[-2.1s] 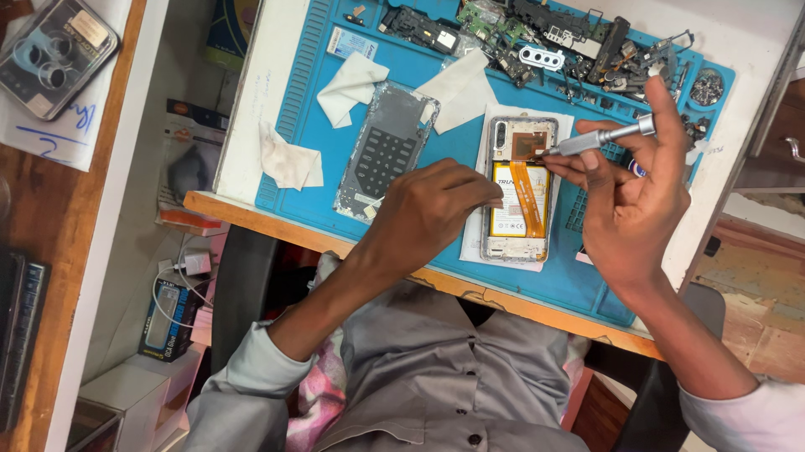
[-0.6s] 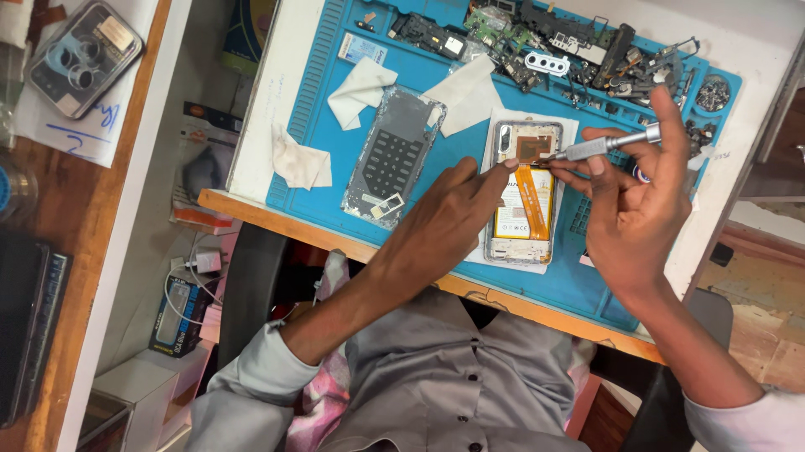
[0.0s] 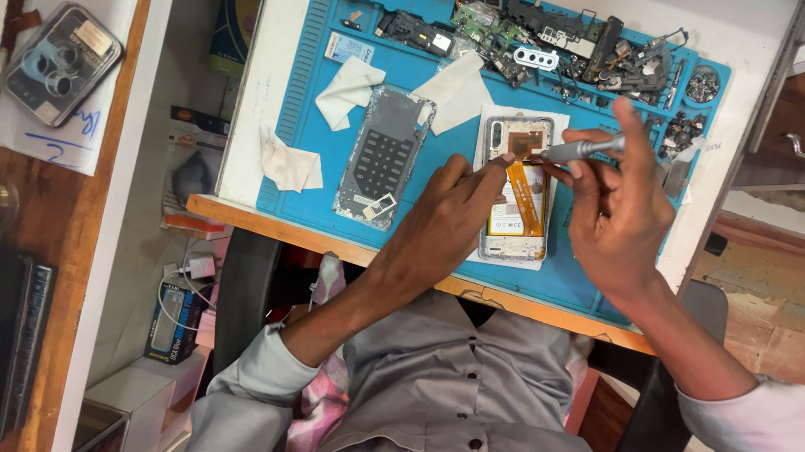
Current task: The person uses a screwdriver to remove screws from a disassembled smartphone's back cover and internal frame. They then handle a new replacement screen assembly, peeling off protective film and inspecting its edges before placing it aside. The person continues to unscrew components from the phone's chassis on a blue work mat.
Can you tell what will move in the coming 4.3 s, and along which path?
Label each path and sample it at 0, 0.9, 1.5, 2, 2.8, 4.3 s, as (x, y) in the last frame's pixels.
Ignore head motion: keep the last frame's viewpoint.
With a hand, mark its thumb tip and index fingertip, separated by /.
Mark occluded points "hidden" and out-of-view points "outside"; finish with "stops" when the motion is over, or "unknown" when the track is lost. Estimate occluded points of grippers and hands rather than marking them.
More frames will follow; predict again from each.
silver precision screwdriver: (577, 151) (564, 136) (559, 133) (557, 138) stops
left hand: (477, 201)/(505, 162) (487, 208)/(515, 173) (491, 222)/(522, 197) (490, 219)/(515, 193) (490, 212)/(511, 181) (473, 209)/(510, 178)
right hand: (576, 162)/(625, 104) (568, 144)/(574, 94) (561, 141)/(577, 93) (558, 146)/(566, 100) (554, 146)/(573, 92) (568, 146)/(579, 97)

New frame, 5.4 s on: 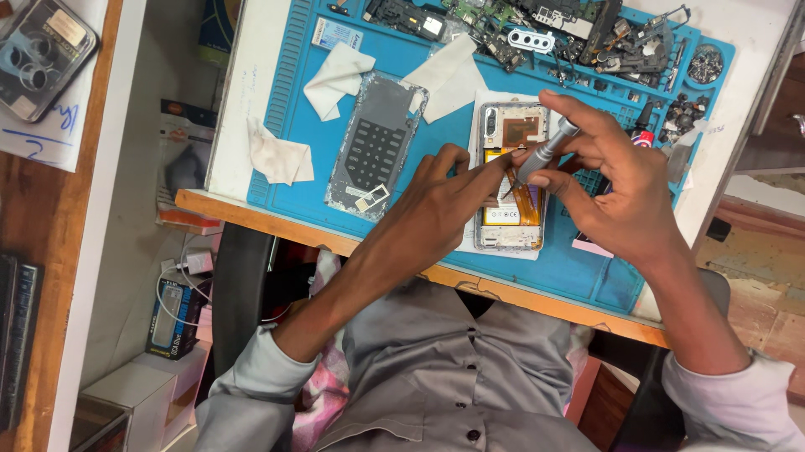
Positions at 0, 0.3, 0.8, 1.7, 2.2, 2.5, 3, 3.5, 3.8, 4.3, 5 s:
silver precision screwdriver: (545, 152) (555, 147) (566, 134) (569, 136) (615, 101) (614, 103) (612, 108) (605, 111) (595, 122) (591, 125) (578, 132)
left hand: (460, 206)/(507, 159) (473, 200)/(497, 183) (481, 193)/(493, 175) (476, 196)/(490, 181) (472, 195)/(482, 190) (475, 195)/(484, 184) (480, 193)/(481, 186) (479, 193)/(480, 188) (483, 193)/(481, 188) (483, 193)/(486, 186) (480, 187)/(479, 178)
right hand: (533, 174)/(547, 96) (546, 168)/(572, 80) (558, 151)/(607, 66) (562, 155)/(617, 63) (603, 118)/(674, 44) (603, 116)/(675, 43) (602, 117)/(669, 48) (596, 119)/(647, 55) (599, 128)/(617, 65) (584, 138)/(604, 80) (580, 136)/(585, 88)

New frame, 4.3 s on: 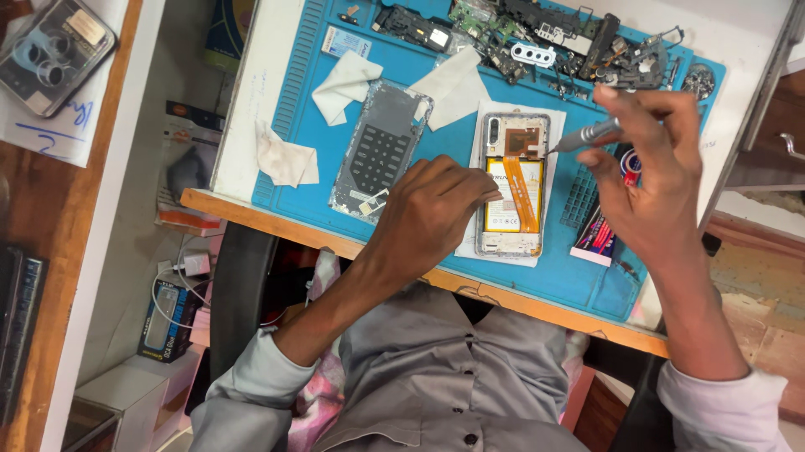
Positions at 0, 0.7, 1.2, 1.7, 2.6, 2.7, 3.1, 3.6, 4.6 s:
silver precision screwdriver: (590, 136) (579, 141) (580, 138) (593, 148) (596, 142) (582, 150) (573, 157) (569, 153) (542, 102)
right hand: (582, 148)/(604, 93) (580, 146)/(586, 100) (562, 148)/(594, 95) (541, 153)/(563, 129) (586, 153)/(634, 69) (564, 159)/(634, 77) (548, 166)/(632, 96) (553, 160)/(631, 85) (530, 109)/(578, 40)

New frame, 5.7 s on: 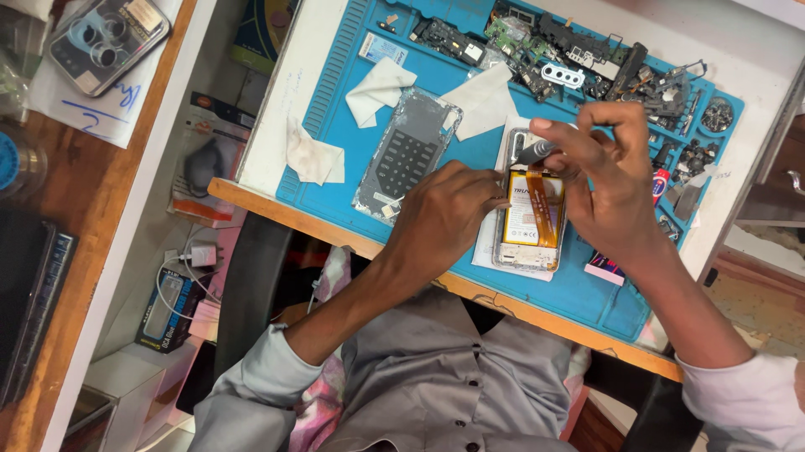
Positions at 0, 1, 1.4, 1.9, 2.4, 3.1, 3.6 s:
silver precision screwdriver: (535, 152) (537, 150) (531, 154) (561, 153) (566, 158) (582, 150) (587, 100)
left hand: (500, 204)/(502, 188) (499, 198)/(499, 192) (498, 197)/(496, 193) (496, 195)/(496, 188) (491, 190)/(496, 184) (497, 189)/(496, 182) (495, 195)/(496, 185)
right hand: (573, 156)/(543, 122) (552, 161)/(531, 121) (557, 157)/(532, 120) (553, 162)/(601, 101) (551, 169)/(616, 103) (567, 160)/(649, 90) (568, 111)/(642, 50)

